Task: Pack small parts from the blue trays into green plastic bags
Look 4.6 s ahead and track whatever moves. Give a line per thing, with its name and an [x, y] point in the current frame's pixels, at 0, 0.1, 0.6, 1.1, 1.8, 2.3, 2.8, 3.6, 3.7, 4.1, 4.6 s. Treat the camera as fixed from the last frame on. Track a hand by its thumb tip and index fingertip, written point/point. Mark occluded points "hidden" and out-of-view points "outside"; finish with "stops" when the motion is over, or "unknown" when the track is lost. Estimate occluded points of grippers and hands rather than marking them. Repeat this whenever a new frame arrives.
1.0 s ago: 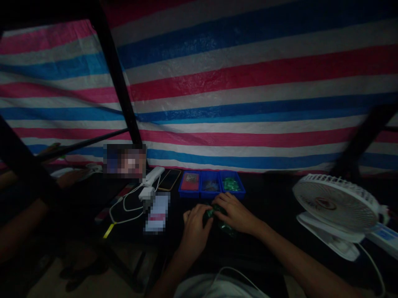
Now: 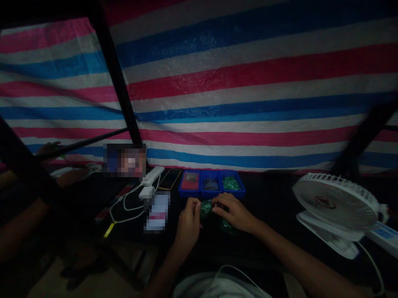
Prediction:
left hand: [199, 203]/[202, 208] [201, 204]/[203, 209] [208, 209]/[208, 212] stops
right hand: [213, 208]/[212, 207] [212, 210]/[212, 209] [214, 205]/[217, 206] [214, 204]/[216, 205] [216, 200]/[218, 201] [216, 199]/[213, 199] [215, 203]/[214, 202] [215, 203]/[216, 203] [215, 203]/[217, 203] [214, 204]/[218, 206] [219, 198]/[214, 200]

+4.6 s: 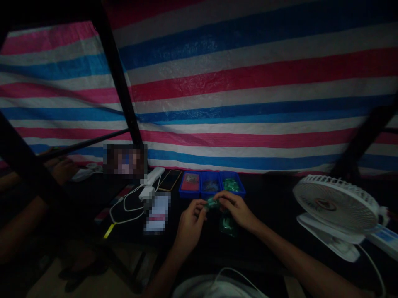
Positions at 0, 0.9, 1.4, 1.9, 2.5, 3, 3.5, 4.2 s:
green plastic bag: [211, 204] [230, 185] stops
green plastic bag: hidden [222, 209] [222, 209] [219, 209] [220, 211] [211, 207] stops
right hand: [219, 199]/[214, 201] [236, 188]/[235, 186] [232, 189]/[231, 189] [216, 216]/[214, 204] [217, 210]/[217, 213] [216, 202]/[217, 202] [213, 208]/[221, 212] [213, 208]/[217, 211]

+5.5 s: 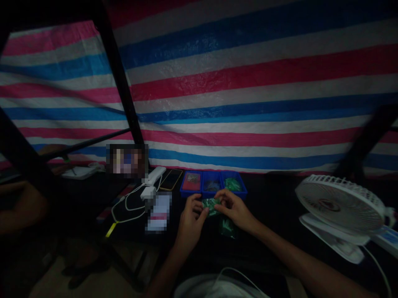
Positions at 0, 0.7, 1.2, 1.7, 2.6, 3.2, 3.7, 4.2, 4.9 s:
green plastic bag: [211, 206] [211, 203] [212, 204] [209, 203] [232, 184] stops
green plastic bag: [229, 228] [229, 228] [229, 228] [229, 228] [229, 228] [229, 228] [229, 228] [224, 221] [213, 205]
left hand: [207, 208]/[202, 198] [205, 206]/[208, 204] [205, 207]/[202, 200] [206, 206]/[207, 212] [207, 207]/[208, 213] [207, 207]/[208, 212] stops
right hand: [215, 205]/[216, 200] [217, 202]/[212, 202] [216, 204]/[213, 202] [216, 203]/[216, 203] [241, 185]/[238, 188] [236, 189]/[234, 186] [222, 209]/[225, 209] [218, 222]/[224, 214] [216, 205]/[222, 202]

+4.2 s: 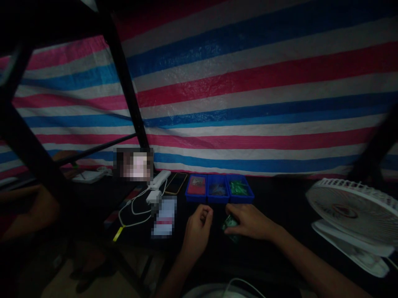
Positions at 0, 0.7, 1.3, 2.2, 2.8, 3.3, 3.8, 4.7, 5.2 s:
green plastic bag: [231, 226] [219, 210] [214, 210] stops
left hand: [212, 211]/[213, 215] [216, 215]/[216, 214] [212, 211]/[214, 215] [214, 213]/[213, 219] [214, 212]/[213, 218] [212, 212]/[213, 213] [211, 212]/[212, 211] [208, 209]/[212, 207] [210, 211]/[210, 207]
right hand: [225, 227]/[231, 219] [223, 209]/[228, 207] [215, 210]/[220, 210] [217, 211]/[222, 213] [217, 210]/[224, 214] [217, 212]/[229, 216] [217, 210]/[218, 211] [219, 207]/[216, 206] [219, 208]/[216, 202]

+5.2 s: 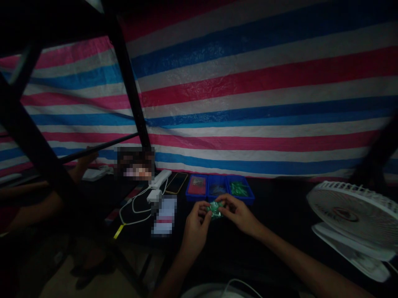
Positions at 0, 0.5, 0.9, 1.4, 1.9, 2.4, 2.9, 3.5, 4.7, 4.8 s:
green plastic bag: [215, 209] [215, 208] [216, 209] [215, 208] [216, 206] [213, 206] [213, 206] [215, 208] [238, 187] [237, 188]
left hand: [210, 211]/[210, 207] [209, 210]/[210, 210] [210, 210]/[212, 212] [212, 213]/[213, 215] [210, 209]/[212, 213] [210, 211]/[208, 207] [209, 210]/[210, 208] [211, 211]/[213, 213] stops
right hand: [219, 208]/[216, 202] [218, 210]/[218, 205] [219, 208]/[220, 206] [218, 209]/[219, 208] [220, 205]/[217, 204] [221, 206]/[217, 207] [218, 210]/[220, 201] [220, 206]/[217, 206] [242, 188]/[237, 185] [240, 191]/[237, 191]

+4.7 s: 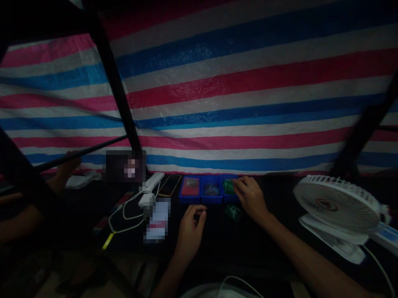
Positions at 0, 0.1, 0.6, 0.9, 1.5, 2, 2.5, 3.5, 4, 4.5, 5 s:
green plastic bag: [234, 213] [234, 213] [234, 213] [234, 216] [214, 210] [207, 209] [208, 210] [210, 209] [209, 208] [210, 208] [212, 206]
left hand: [204, 212]/[207, 210] [205, 212]/[207, 211] [207, 214]/[210, 213] [207, 214]/[210, 214] [208, 213]/[207, 207] [210, 215]/[208, 215] [208, 214]/[208, 219] [209, 214]/[209, 221] [208, 211]/[208, 214] [204, 209]/[204, 206] [206, 212]/[204, 207]
right hand: [234, 187]/[229, 184] [232, 190]/[229, 190] [227, 198]/[231, 205] [227, 212]/[227, 208] [216, 211]/[219, 210] [212, 216]/[216, 213] [211, 217]/[215, 214] [213, 207]/[216, 210] [214, 205]/[213, 205] [218, 200]/[213, 205] [214, 208]/[212, 197]

